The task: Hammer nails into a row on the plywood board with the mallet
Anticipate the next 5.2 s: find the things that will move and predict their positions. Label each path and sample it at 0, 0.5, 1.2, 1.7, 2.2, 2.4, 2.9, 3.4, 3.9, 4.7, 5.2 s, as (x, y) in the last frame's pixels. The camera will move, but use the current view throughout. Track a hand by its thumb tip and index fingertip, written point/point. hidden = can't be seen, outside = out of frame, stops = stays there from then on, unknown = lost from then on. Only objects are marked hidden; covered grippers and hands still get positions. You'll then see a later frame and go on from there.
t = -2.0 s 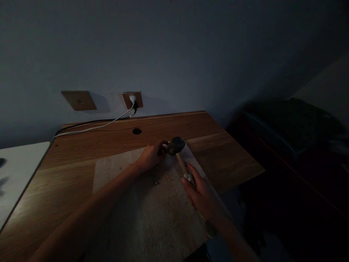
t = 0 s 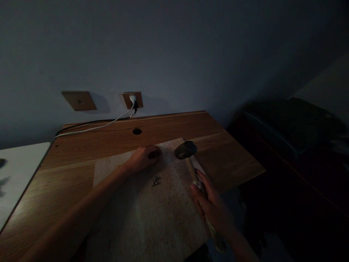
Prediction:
black rubber mallet with wooden handle: (197, 184) (181, 181) (186, 184) (183, 183) (177, 182) (173, 183) (175, 185) (180, 184) (173, 184) (165, 186) (183, 185)
small metal nail: hidden hidden hidden hidden hidden hidden (148, 162) (145, 162) (144, 158) (141, 157) (143, 161)
small metal nail: hidden hidden (154, 168) (150, 155) (151, 155) (151, 154) hidden hidden hidden hidden (150, 159)
left hand: (156, 157)/(159, 156) (156, 158)/(160, 147) (145, 175)/(150, 174) (144, 159)/(151, 158) (146, 160)/(153, 155) (145, 160)/(152, 148) (145, 167)/(149, 160) (142, 166)/(147, 167) (137, 163)/(146, 160) (136, 163)/(144, 148) (151, 185)/(155, 181)
right hand: (191, 182)/(190, 171) (176, 181)/(174, 168) (180, 183)/(180, 170) (176, 183)/(176, 169) (170, 183)/(169, 168) (168, 185)/(167, 169) (169, 185)/(170, 170) (173, 184)/(173, 169) (167, 186)/(166, 170) (160, 188)/(158, 172) (175, 178)/(174, 177)

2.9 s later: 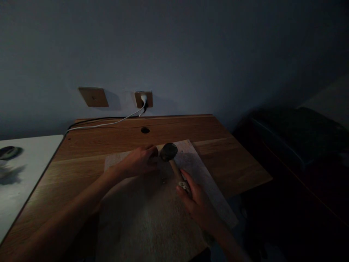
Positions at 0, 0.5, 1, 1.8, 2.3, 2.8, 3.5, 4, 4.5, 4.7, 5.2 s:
black rubber mallet with wooden handle: (183, 185) (188, 185) (181, 184) (173, 185) (192, 186) (191, 186) (173, 181) (168, 183) (190, 182) (197, 183) (193, 185)
small metal nail: hidden hidden hidden hidden hidden hidden hidden hidden hidden (167, 183) (143, 168)
small metal nail: hidden hidden hidden hidden (164, 179) (157, 168) (144, 157) (143, 157) (144, 161) stops
small metal nail: (156, 160) (154, 160) (152, 156) (150, 156) (152, 159) stops
left hand: (153, 165)/(157, 159) (150, 164)/(155, 165) (145, 160)/(154, 158) (145, 161)/(153, 147) (159, 183)/(162, 180) (152, 171)/(158, 171) (140, 163)/(147, 155) (140, 164)/(146, 150) (156, 179)/(160, 175) (164, 185)/(165, 187) (141, 169)/(147, 168)
right hand: (178, 185)/(177, 171) (182, 184)/(181, 170) (176, 185)/(174, 170) (168, 187)/(166, 171) (185, 178)/(182, 177) (182, 179)/(182, 187) (164, 177)/(162, 180) (159, 179)/(156, 178) (179, 174)/(178, 179) (186, 174)/(189, 183) (184, 178)/(185, 186)

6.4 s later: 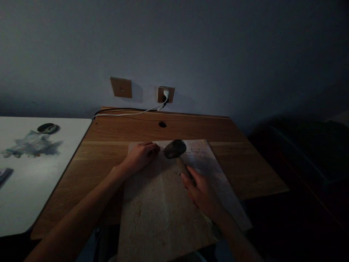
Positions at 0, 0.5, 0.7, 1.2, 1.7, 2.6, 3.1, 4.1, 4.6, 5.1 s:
black rubber mallet with wooden handle: (191, 180) (182, 173) (183, 170) (182, 173) (206, 173) (190, 179) (179, 173) (201, 190) (193, 194) (186, 183)
small metal nail: (179, 174) hidden hidden hidden (181, 177) (150, 152) stops
left hand: (153, 154)/(159, 152) (153, 154)/(159, 143) (152, 154)/(159, 143) (152, 154)/(159, 141) (179, 178)/(180, 181) (144, 155)/(150, 153) (145, 156)/(151, 148) (147, 157)/(152, 146) (144, 157)/(147, 148) (121, 202)/(123, 186)
right hand: (181, 174)/(180, 181) (173, 169)/(175, 176) (174, 167)/(172, 170) (173, 169)/(169, 168) (196, 166)/(196, 173) (183, 175)/(180, 178) (171, 170)/(168, 173) (194, 175)/(204, 161) (190, 196)/(187, 189) (227, 204)/(225, 193)

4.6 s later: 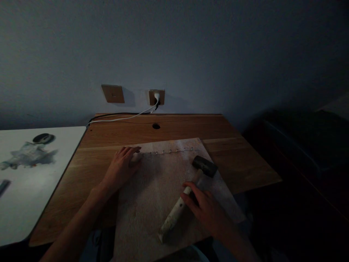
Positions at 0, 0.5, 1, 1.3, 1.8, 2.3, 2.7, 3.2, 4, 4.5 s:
black rubber mallet with wooden handle: (187, 191) (180, 181) stops
plywood board: (172, 192) (172, 191) (215, 160) (228, 151) (219, 152) (166, 179) (162, 179) stops
small metal nail: (143, 154) (143, 154) (143, 154) (143, 154) (143, 154) (143, 154) (134, 147) hidden hidden hidden
small metal nail: (156, 153) (156, 153) (156, 153) (156, 153) (156, 153) (156, 153) (156, 153) (144, 146) hidden hidden
small metal nail: (164, 151) (164, 151) (164, 151) (164, 151) (164, 151) (164, 151) (164, 151) (164, 151) (148, 144) hidden
small metal nail: (171, 151) (171, 151) (171, 151) (171, 151) (171, 151) (171, 151) (171, 151) (171, 151) (160, 143) hidden
small metal nail: (185, 149) (185, 149) (185, 149) (185, 149) (185, 149) (185, 149) (185, 149) (173, 142) hidden hidden
small metal nail: (193, 148) (193, 148) (193, 148) (193, 148) (193, 148) (193, 148) (179, 141) hidden hidden hidden
left hand: (138, 159)/(141, 150) (117, 204)/(119, 189) (186, 169)/(188, 156) (210, 177)/(211, 164) (210, 176)/(208, 166) (124, 182)/(130, 169) (134, 149)/(139, 148) (139, 148)/(145, 150) (146, 147)/(149, 150) (141, 150)/(145, 148)
right hand: (183, 193)/(181, 187) (219, 198)/(218, 188) (256, 165)/(257, 162) (263, 162)/(264, 160) (261, 163)/(260, 160) (226, 158)/(220, 163) (178, 142)/(178, 142) (174, 144)/(173, 146) (164, 143)/(161, 147) (156, 144)/(153, 148)

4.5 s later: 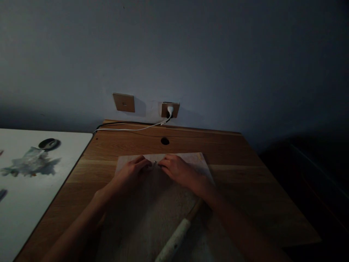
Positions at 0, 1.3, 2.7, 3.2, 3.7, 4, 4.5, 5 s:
plywood board: (165, 207) (165, 207) (159, 208) (116, 205) (136, 201) (169, 212) (173, 216) (175, 218)
left hand: (145, 170)/(150, 168) (167, 189)/(169, 164) (90, 252)/(97, 227) (16, 255)/(31, 236) unknown
right hand: (163, 166)/(159, 169) (173, 168)/(166, 164) (216, 226)/(211, 211) (171, 241)/(167, 218) (189, 230)/(186, 209) (230, 230)/(227, 213) (249, 236)/(239, 228) (186, 255)/(180, 222)

